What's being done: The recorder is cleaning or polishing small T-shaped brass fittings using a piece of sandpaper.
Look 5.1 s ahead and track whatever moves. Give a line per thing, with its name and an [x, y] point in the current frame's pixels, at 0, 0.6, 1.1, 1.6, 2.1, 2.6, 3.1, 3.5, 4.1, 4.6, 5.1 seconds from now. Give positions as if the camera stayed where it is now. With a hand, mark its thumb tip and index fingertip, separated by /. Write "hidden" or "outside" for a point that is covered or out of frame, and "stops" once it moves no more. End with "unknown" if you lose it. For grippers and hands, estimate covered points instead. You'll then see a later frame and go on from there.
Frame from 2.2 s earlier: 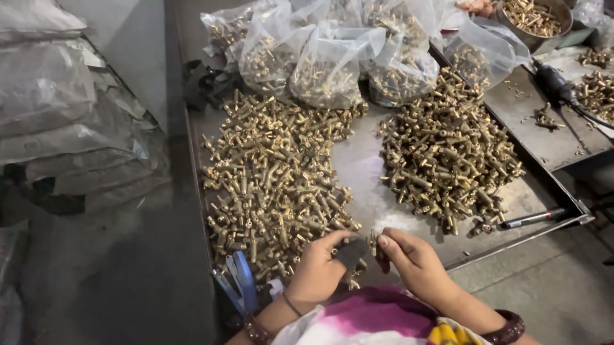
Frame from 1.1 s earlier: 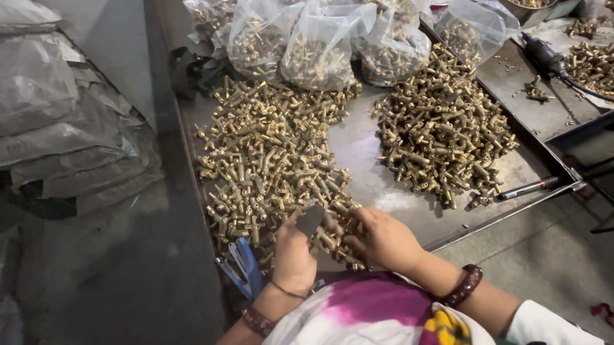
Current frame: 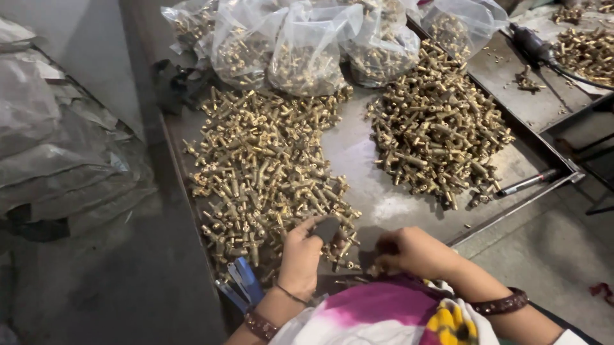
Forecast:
dark sandpaper piece: [326, 229] [346, 243] [354, 247] [350, 234] [346, 232] [320, 228] [320, 231] [338, 236] [351, 236] [349, 230] [346, 233]
T-shaped brass fitting: [375, 269] [359, 234] [351, 233] [361, 222] [359, 222] [347, 216] [329, 205] hidden hidden hidden hidden
T-shaped brass fitting: hidden hidden hidden hidden hidden hidden [351, 207] [369, 198] [357, 220] [369, 225] [357, 216]
left hand: [328, 233]/[337, 218] [346, 251]/[357, 228] [357, 249]/[358, 222] [351, 239]/[361, 228] [348, 240]/[354, 218] [324, 223]/[333, 212] [312, 216]/[326, 195] [341, 235]/[346, 226] [353, 237]/[355, 204] [351, 222]/[364, 230] [351, 235]/[352, 207]
right hand: [381, 263]/[378, 253] [380, 229]/[372, 233] [371, 224]/[364, 236] [372, 220]/[377, 233] [373, 223]/[378, 229] [383, 198]/[377, 219] [359, 223]/[351, 196] [376, 202]/[370, 179] [373, 212]/[373, 227] [378, 219]/[382, 216] [369, 211]/[372, 231]

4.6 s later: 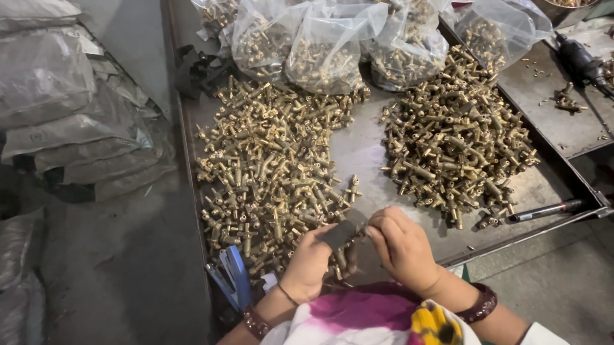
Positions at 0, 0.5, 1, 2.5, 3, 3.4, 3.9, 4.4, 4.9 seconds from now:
dark sandpaper piece: [339, 235] [336, 238] [297, 215] [359, 231] [349, 239] [344, 253] [343, 250] [348, 254] [347, 242]
T-shaped brass fitting: [359, 233] [351, 222] hidden hidden hidden hidden hidden hidden hidden
T-shaped brass fitting: [353, 189] [353, 189] [356, 188] [380, 225] [372, 245] [363, 237] [363, 246] [370, 248] [371, 243]
left hand: [342, 228]/[355, 238] [341, 240]/[346, 212] [300, 203]/[317, 191] [360, 236]/[370, 215] [350, 247]/[365, 240] [348, 258]/[357, 230] [344, 256]/[358, 230] [349, 259]/[362, 237] [345, 254]/[364, 231]
right hand: [368, 228]/[372, 226] [365, 218]/[366, 239] [362, 205]/[355, 188] [392, 226]/[386, 233] [384, 247]/[384, 241] [390, 229]/[383, 250] [384, 237]/[378, 256] [383, 242]/[379, 255] [385, 245]/[384, 244]

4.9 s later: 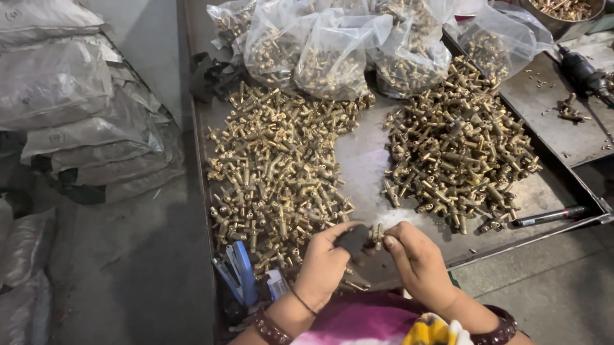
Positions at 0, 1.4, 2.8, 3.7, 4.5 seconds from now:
dark sandpaper piece: [352, 239] [295, 237] [272, 211] [335, 221] [330, 221]
left hand: [350, 250]/[368, 228] [292, 248]/[307, 223] [278, 219]/[293, 199] [332, 232]/[341, 210] [329, 226]/[336, 202]
right hand: [389, 241]/[388, 241] [583, 96]/[583, 99] [378, 230]/[387, 220] [359, 217]/[358, 204] [352, 209]/[357, 194]

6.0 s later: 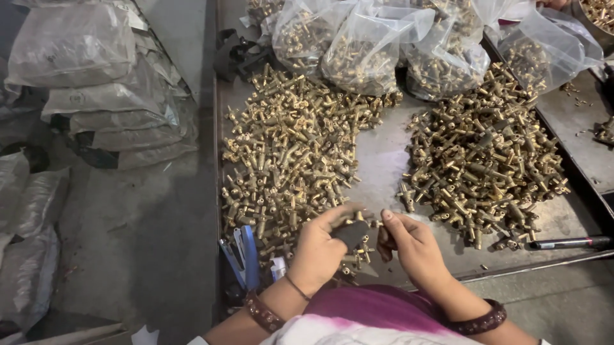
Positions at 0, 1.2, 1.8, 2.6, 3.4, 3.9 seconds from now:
dark sandpaper piece: [350, 235] [345, 224] [351, 223] [318, 210] [359, 234] [358, 230]
T-shaped brass fitting: [366, 221] [363, 223] [372, 225] [337, 221] hidden hidden
left hand: [349, 236]/[363, 205] [347, 232]/[355, 210] [356, 219]/[368, 233] [329, 205]/[341, 209] [363, 232]/[367, 214] [360, 228]/[365, 215]
right hand: [390, 213]/[386, 238] [376, 226]/[383, 235] [386, 226]/[388, 225] [370, 190]/[375, 192] [389, 213]/[380, 230] [391, 213]/[389, 237]

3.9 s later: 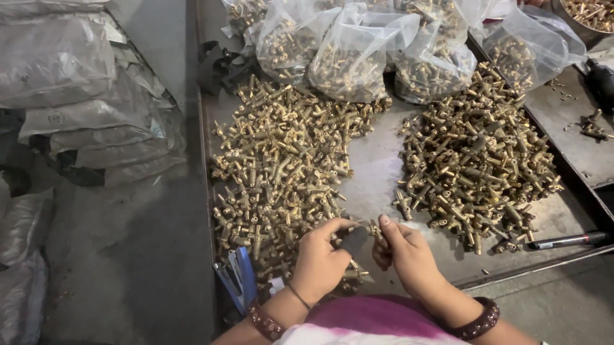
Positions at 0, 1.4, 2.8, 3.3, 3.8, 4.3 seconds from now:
dark sandpaper piece: [353, 241] [374, 264] [304, 213] [341, 228] [325, 225] [319, 223]
T-shaped brass fitting: [372, 231] [374, 248] hidden hidden hidden hidden
handful of brass fittings: hidden hidden [327, 232] [367, 250] [463, 210] hidden
left hand: [356, 239]/[360, 225] [385, 263]/[369, 209] [310, 204]/[328, 207] [347, 216]/[375, 227] [335, 218]/[353, 220] [321, 216]/[340, 217]
right hand: [385, 220]/[385, 245] [387, 229]/[368, 232] [385, 223]/[367, 234] [390, 215]/[362, 223] [496, 186]/[469, 190] [546, 157]/[539, 153]

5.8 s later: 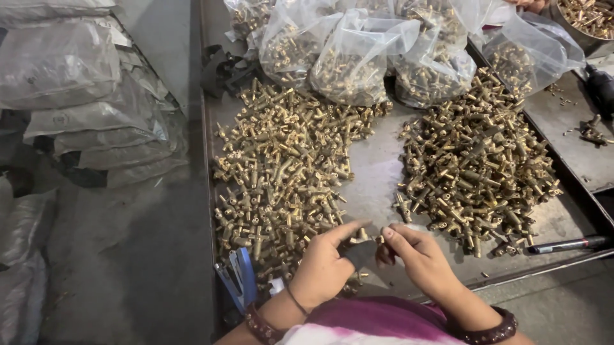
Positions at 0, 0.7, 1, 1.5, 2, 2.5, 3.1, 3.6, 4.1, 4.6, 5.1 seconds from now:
dark sandpaper piece: [360, 253] [355, 240] [357, 251] [312, 220] [306, 222] [350, 253] [347, 237] [336, 237] [312, 224] [352, 251] [354, 242]
T-shaped brass fitting: [366, 238] [377, 246] [371, 235] [334, 228] hidden hidden hidden hidden hidden hidden hidden
T-shaped brass fitting: hidden hidden hidden hidden [345, 247] [359, 236] [366, 240] [365, 233] [317, 254] hidden hidden
T-shaped brass fitting: hidden hidden hidden hidden hidden hidden hidden hidden [347, 237] [363, 235] [374, 243]
left hand: [367, 251]/[373, 221] [358, 241]/[372, 245] [365, 247]/[376, 231] [322, 219]/[334, 218] [312, 222]/[324, 224] [346, 258]/[361, 226] [352, 236]/[363, 243] [346, 234]/[354, 220] [318, 221]/[322, 228] [358, 247]/[365, 225] [355, 242]/[369, 240]
right hand: [390, 232]/[381, 250] [394, 243]/[395, 247] [395, 234]/[398, 252] [376, 243]/[374, 251] [350, 254]/[353, 242] [383, 232]/[374, 244] [379, 238]/[382, 239] [384, 225]/[379, 242] [357, 243]/[360, 237] [383, 230]/[374, 245] [387, 239]/[389, 240]

